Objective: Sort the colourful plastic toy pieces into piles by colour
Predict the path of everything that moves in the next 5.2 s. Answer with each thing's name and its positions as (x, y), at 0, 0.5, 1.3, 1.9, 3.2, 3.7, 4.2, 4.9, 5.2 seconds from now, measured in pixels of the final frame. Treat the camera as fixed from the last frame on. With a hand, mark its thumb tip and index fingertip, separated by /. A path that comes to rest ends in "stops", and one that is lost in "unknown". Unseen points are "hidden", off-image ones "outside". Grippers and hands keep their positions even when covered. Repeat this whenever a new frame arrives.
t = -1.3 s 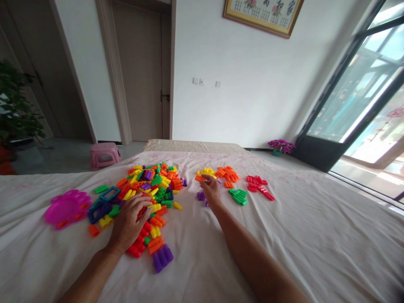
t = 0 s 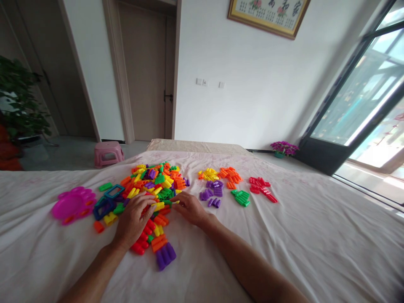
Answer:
single yellow peg: (180, 205) (180, 205) (180, 205) (179, 204) (179, 194) (179, 191) (178, 191) (181, 190) (183, 192)
yellow peg block: (159, 205) (161, 208) (209, 177) hidden hidden hidden hidden hidden hidden
left hand: (154, 207)/(155, 204) (157, 209)/(157, 204) (153, 206)/(157, 204) (142, 200)/(144, 197) stops
right hand: (172, 206)/(169, 202) (164, 213)/(162, 208) (211, 180)/(209, 175) (178, 212)/(178, 203) (181, 198)/(178, 192) (179, 198)/(177, 197) (181, 194)/(181, 196) (186, 194)/(186, 195) (185, 196)/(186, 193)

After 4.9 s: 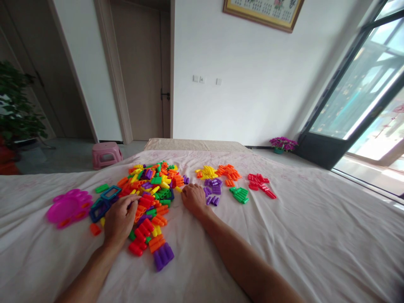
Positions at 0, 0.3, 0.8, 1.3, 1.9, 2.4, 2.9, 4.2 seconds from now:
single yellow peg: (179, 189) (180, 191) (196, 174) (190, 175) stops
green peg block: (165, 202) (165, 202) (165, 202) (165, 202) (166, 202) (207, 177) (229, 189) (231, 191)
right hand: (184, 192)/(184, 194) (183, 195)/(184, 192) (200, 178)/(199, 175) (180, 197)/(175, 194) (171, 205)/(169, 201) (212, 178)/(208, 175) (233, 183)/(233, 187) (173, 207)/(170, 199)

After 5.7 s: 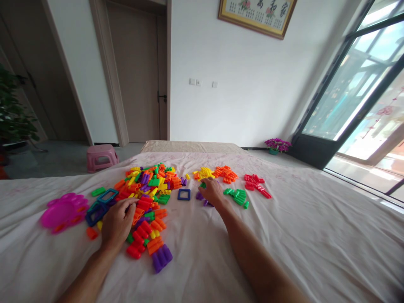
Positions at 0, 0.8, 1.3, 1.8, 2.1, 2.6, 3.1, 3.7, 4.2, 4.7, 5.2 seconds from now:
green peg block: (204, 184) (225, 190) (240, 194) (240, 194) (240, 194) hidden hidden hidden hidden hidden hidden
green peg block: (163, 199) (163, 199) (163, 199) (169, 206) (170, 207) (214, 184) hidden hidden hidden hidden hidden
purple triple peg block: (162, 258) (162, 258) (162, 258) (162, 258) (162, 258) (162, 258) (162, 258) (170, 212) (168, 214) (191, 191) (201, 195)
red peg block: (134, 250) (134, 250) (134, 250) (134, 250) (134, 250) (134, 250) (139, 251) (143, 239) (145, 229) stops
left hand: (133, 204)/(137, 200) (133, 204)/(137, 201) (133, 204)/(137, 201) (133, 204)/(137, 201) (134, 204)/(137, 200) (133, 204)/(137, 201) (154, 217)/(154, 204) (176, 212)/(175, 197) (103, 197)/(100, 191) (111, 200)/(113, 197) (113, 201)/(115, 198)
right hand: (202, 187)/(201, 182) (228, 185)/(228, 187) (172, 207)/(164, 198) (168, 210)/(166, 204) (171, 209)/(168, 204) (216, 187)/(213, 184) (206, 192)/(201, 190) (188, 205)/(178, 203) (167, 223)/(163, 201) (192, 197)/(190, 180) (181, 206)/(173, 192)

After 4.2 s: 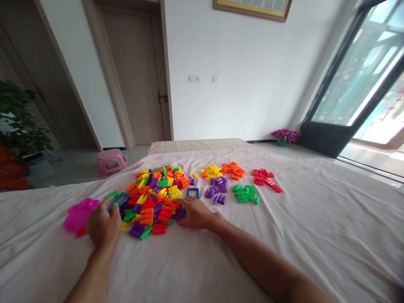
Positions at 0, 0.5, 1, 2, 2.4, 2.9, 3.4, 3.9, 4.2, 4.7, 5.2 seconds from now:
small orange peg block: (204, 175) (204, 175) (204, 175) (204, 175) (204, 175) (204, 172) (210, 169) (224, 171) (224, 170) hidden hidden
purple triple peg block: (180, 214) (200, 190) (210, 194) (210, 194) (210, 194) (210, 194) (210, 194) (210, 194) (210, 194) (210, 194) hidden
orange peg block: hidden (173, 204) (173, 204) (225, 171) hidden hidden hidden hidden hidden hidden hidden
left hand: (117, 201)/(114, 196) (125, 203)/(127, 200) stops
right hand: (180, 223)/(174, 201) (202, 196)/(198, 179) (192, 206)/(182, 193) (223, 177)/(226, 169) (215, 185)/(209, 179) (204, 177)/(201, 175) (211, 169)/(210, 166) (226, 174)/(221, 170) (223, 173)/(224, 168) (228, 171)/(225, 169) (194, 185)/(189, 179)

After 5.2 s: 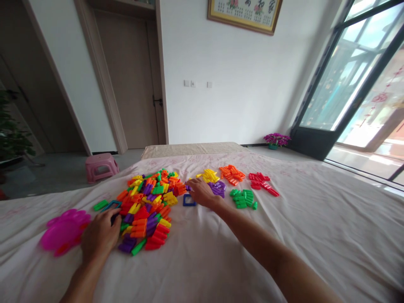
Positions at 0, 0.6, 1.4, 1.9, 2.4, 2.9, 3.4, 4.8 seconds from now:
orange peg block: (181, 189) (180, 192) (229, 173) hidden hidden hidden hidden hidden
small purple peg block: (188, 187) (188, 187) (188, 187) (188, 187) (187, 189) (191, 190) (195, 184) (210, 190)
right hand: (191, 191)/(185, 185) (182, 195)/(181, 192) (231, 176)/(230, 170) (188, 194)/(185, 183) (185, 196)/(183, 191) (190, 192)/(188, 190) (192, 186)/(191, 183) (211, 185)/(211, 188)

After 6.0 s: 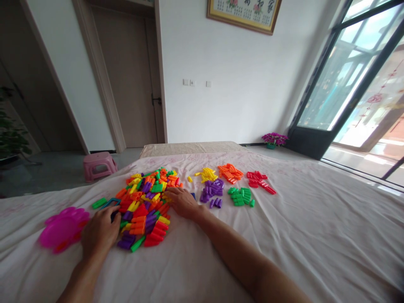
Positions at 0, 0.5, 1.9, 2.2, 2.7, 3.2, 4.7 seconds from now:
yellow peg block: (167, 195) (169, 198) (194, 179) stops
yellow peg block: (170, 200) (170, 200) (173, 201) (173, 202) (197, 176) stops
orange peg block: (180, 188) (180, 188) (180, 188) (180, 188) (180, 188) (180, 190) (222, 171)
right hand: (170, 203)/(163, 195) (170, 206)/(165, 201) (173, 207)/(171, 201) (173, 208)/(173, 201) (196, 184)/(196, 173) (179, 196)/(177, 186) (220, 172)/(221, 167)

